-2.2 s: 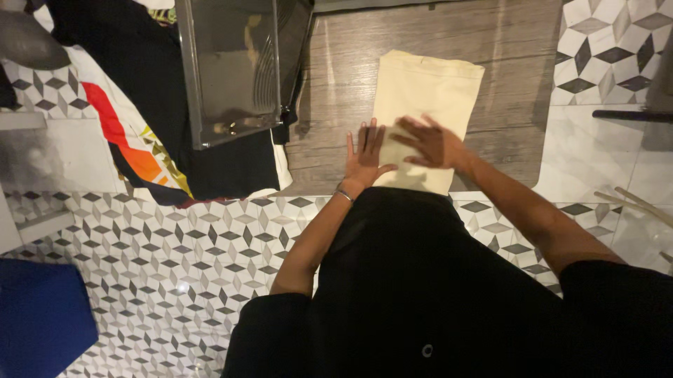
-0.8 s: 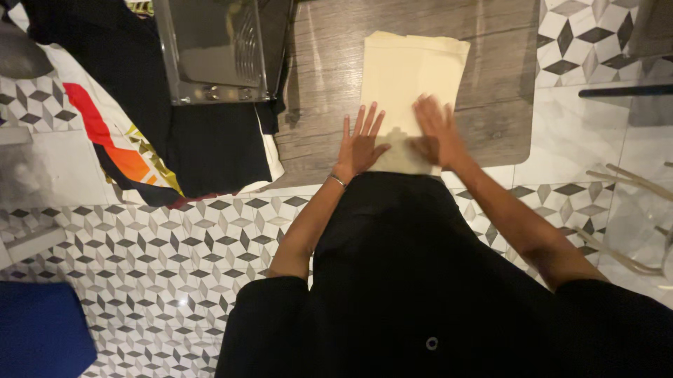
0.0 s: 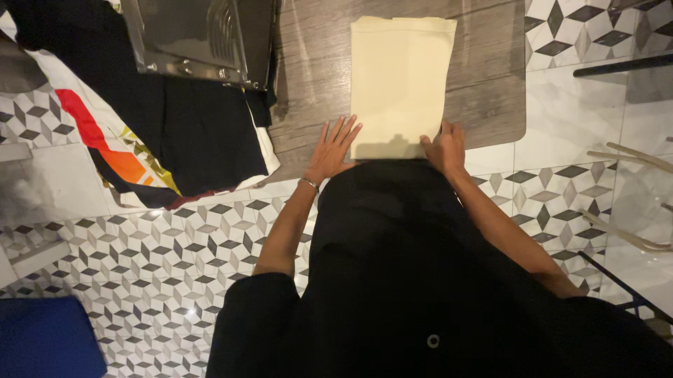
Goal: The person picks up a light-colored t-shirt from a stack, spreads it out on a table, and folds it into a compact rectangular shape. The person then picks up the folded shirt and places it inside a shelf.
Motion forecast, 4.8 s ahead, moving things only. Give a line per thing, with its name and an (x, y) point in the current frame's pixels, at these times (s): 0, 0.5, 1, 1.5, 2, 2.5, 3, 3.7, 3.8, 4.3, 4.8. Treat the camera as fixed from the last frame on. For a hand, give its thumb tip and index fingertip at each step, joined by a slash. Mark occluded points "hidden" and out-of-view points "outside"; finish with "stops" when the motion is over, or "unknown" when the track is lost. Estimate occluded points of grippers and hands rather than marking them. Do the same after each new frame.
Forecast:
cream t-shirt: (400, 89) (401, 87) (401, 89) (404, 86) (402, 72) (402, 61) (398, 71) (398, 68) stops
left hand: (363, 164)/(359, 124) (360, 163)/(368, 128) (354, 129)/(374, 102) (368, 124)/(379, 100) (365, 112)/(376, 88) (360, 64)/(357, 68) (355, 80)/(358, 84) (353, 72)/(354, 76) (355, 65)/(352, 69) (356, 32)/(351, 42) (352, 34)/(348, 44)
right hand: (422, 137)/(439, 118) (422, 131)/(425, 126) (430, 129)/(424, 133) (437, 129)/(447, 111) (435, 120)/(433, 79) (434, 68)/(431, 71) (437, 78)/(433, 77) (440, 58)/(441, 62) (439, 49)/(442, 55) (437, 27)/(443, 33) (449, 29)/(449, 37)

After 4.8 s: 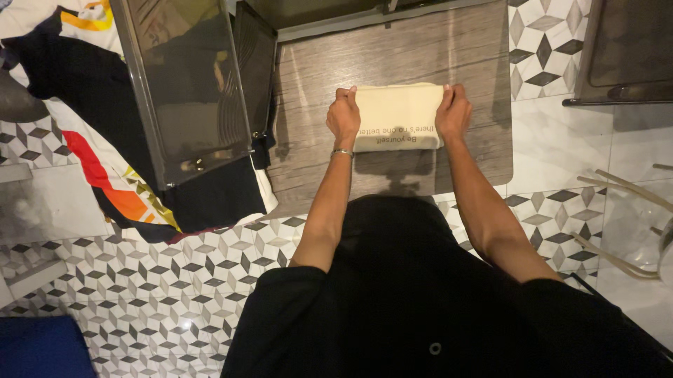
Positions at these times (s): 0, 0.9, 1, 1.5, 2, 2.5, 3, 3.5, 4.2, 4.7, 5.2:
cream t-shirt: (397, 117) (399, 130) (399, 130) (402, 131) stops
left hand: (352, 88)/(349, 96) (377, 140)/(373, 113) (374, 141)/(369, 113) (359, 154)/(351, 151) (362, 162)/(358, 157) (363, 165)/(360, 161) (359, 164)/(358, 161) (361, 148)/(355, 147) (361, 130)/(354, 128) (359, 118)/(355, 120) (360, 109)/(357, 111)
right hand: (448, 87)/(448, 93) (397, 145)/(416, 116) (408, 142)/(429, 114) (436, 153)/(450, 144) (443, 157)/(450, 156) (444, 156)/(449, 156) (445, 153)/(449, 153) (444, 140)/(448, 142) (446, 124)/(449, 126) (453, 113)/(454, 117) (453, 105)/(454, 115)

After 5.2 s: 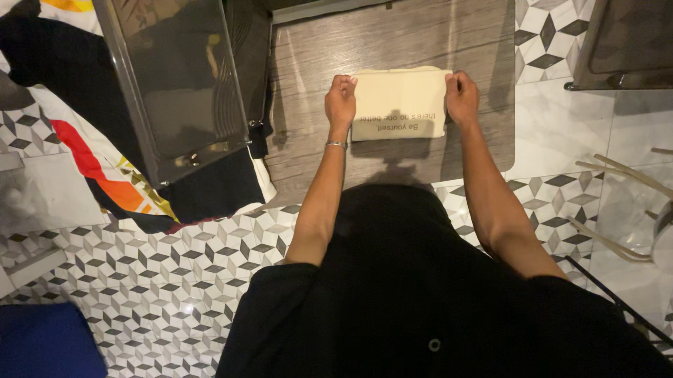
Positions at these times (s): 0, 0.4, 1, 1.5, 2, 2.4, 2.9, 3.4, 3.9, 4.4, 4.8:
cream t-shirt: (400, 104) (399, 103) (397, 105) (397, 105) (400, 109) (387, 99) (363, 131) (367, 156) (369, 168) stops
left hand: (355, 79)/(351, 82) (356, 80)/(351, 77) (382, 111)/(377, 82) (360, 120)/(340, 96) (392, 139)/(382, 110) (372, 110)/(376, 97) (335, 123)/(356, 113) (322, 140)/(340, 131) (328, 155)/(327, 147) (323, 155)/(320, 150) (322, 155)/(317, 145)
right hand: (449, 75)/(450, 86) (447, 81)/(454, 76) (390, 112)/(413, 82) (424, 111)/(453, 91) (423, 124)/(436, 112) (391, 141)/(391, 109) (407, 145)/(422, 102) (397, 153)/(399, 135) (398, 147)/(405, 131) (399, 132)/(403, 127) (401, 133)/(410, 127)

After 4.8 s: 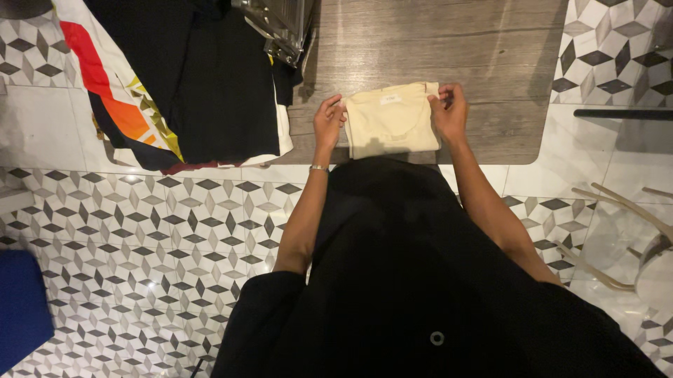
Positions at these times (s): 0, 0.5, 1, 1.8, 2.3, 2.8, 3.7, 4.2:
cream t-shirt: (391, 121) (390, 120) (393, 119) (383, 119) (383, 119) (373, 124) (368, 39) outside
left hand: (346, 106)/(342, 96) (347, 111)/(338, 96) (351, 99)/(349, 96) (365, 125)/(352, 96) (347, 136)/(322, 117) (346, 130)/(332, 125) (333, 74)/(321, 50) outside
right hand: (430, 96)/(439, 91) (438, 90)/(440, 94) (435, 86)/(438, 86) (388, 133)/(402, 95) (395, 146)/(422, 109) (399, 135)/(403, 124) (412, 63)/(417, 43) outside

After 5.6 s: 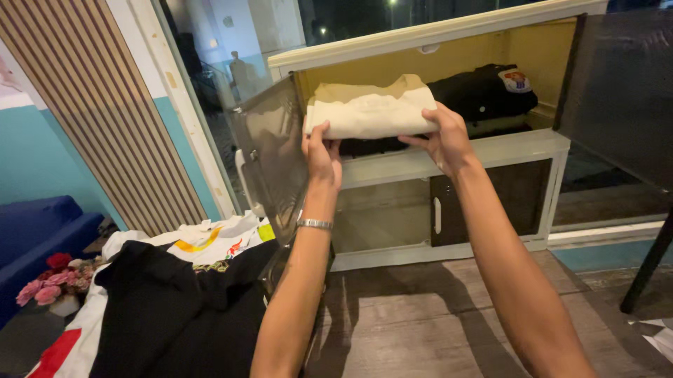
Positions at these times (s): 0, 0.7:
cream t-shirt: (370, 109) (360, 99)
left hand: (324, 124)/(321, 114) (316, 103)/(319, 96)
right hand: (427, 110)/(412, 98) (409, 87)/(396, 83)

